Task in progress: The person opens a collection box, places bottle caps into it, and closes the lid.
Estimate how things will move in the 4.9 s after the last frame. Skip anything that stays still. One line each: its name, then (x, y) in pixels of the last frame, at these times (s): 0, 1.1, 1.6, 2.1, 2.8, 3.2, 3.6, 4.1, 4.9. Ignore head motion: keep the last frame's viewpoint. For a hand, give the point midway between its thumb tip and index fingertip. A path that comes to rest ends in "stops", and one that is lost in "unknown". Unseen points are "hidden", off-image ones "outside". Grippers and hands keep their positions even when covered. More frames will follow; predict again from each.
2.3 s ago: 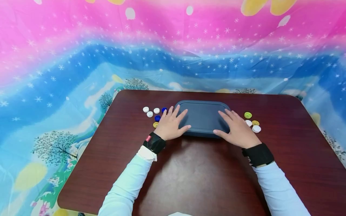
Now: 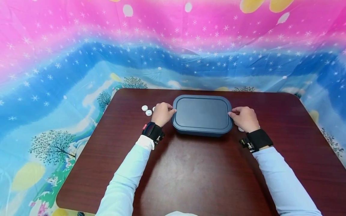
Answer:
dark blue-gray box lid: (202, 113) (205, 125) (204, 140) (202, 153) (201, 160) stops
left hand: (176, 110) (171, 125) (169, 137) (168, 149) (168, 159) (168, 159) (169, 159) (171, 153) (173, 116)
right hand: (231, 112) (240, 131) (240, 145) (236, 159) (236, 168) (236, 168) (235, 167) (235, 158) (240, 125)

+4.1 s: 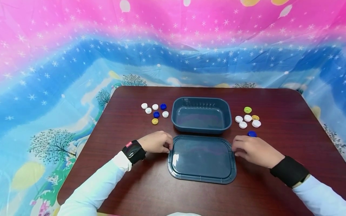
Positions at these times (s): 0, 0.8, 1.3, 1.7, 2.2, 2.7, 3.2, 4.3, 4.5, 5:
white bottle cap: (239, 119) (239, 119) (239, 119) (237, 120) (237, 119) (237, 118) (237, 116) (184, 106) (181, 110) (180, 112)
left hand: (170, 152) (172, 114) (174, 113) stops
right hand: (236, 155) (240, 123) (237, 116) (235, 116) (234, 119) (236, 119) (237, 115) (184, 106) (180, 109) (178, 116)

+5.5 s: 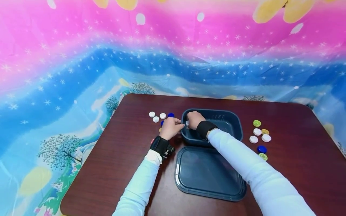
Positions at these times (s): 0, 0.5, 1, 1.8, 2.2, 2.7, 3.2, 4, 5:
lime green bottle cap: (257, 123) (257, 123) (257, 123) (257, 123) (257, 123) (255, 123) (255, 122) (238, 106) (200, 117)
right hand: (188, 126) (192, 121) (227, 114) (261, 118) (259, 120) (253, 121) (255, 120) (235, 106) (198, 118)

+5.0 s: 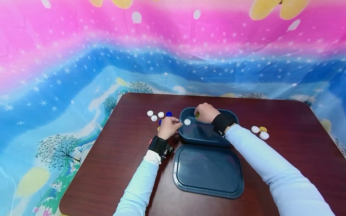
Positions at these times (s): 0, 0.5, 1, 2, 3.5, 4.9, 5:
right hand: (196, 117) (194, 123) (193, 122) (193, 118) (255, 113) (262, 134) (262, 133)

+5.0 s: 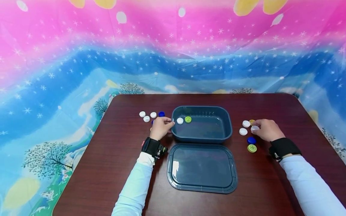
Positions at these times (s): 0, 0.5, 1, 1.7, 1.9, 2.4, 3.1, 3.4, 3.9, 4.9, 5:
translucent white bottle cap: (255, 129) (255, 128) (253, 120) (228, 106) (218, 104) (193, 110) (179, 125) (178, 126) stops
right hand: (253, 128) (253, 127) (251, 118) (226, 105) (216, 103) (190, 110) (177, 127) (176, 128) (176, 128) (178, 125) (180, 124)

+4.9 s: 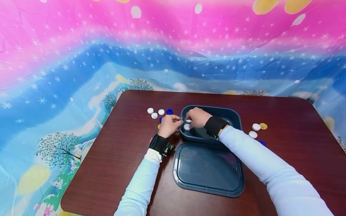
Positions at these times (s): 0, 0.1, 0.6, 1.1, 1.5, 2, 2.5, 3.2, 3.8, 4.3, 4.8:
yellow bottle cap: (263, 126) (263, 126) (263, 126) (263, 126) (263, 126) (263, 126) (265, 126) (265, 125) (268, 121) (250, 106) (221, 104)
right hand: (187, 124) (189, 123) (209, 116) (233, 116) (256, 120) (268, 125) (263, 125) (263, 126) (265, 121) (247, 108) (219, 106)

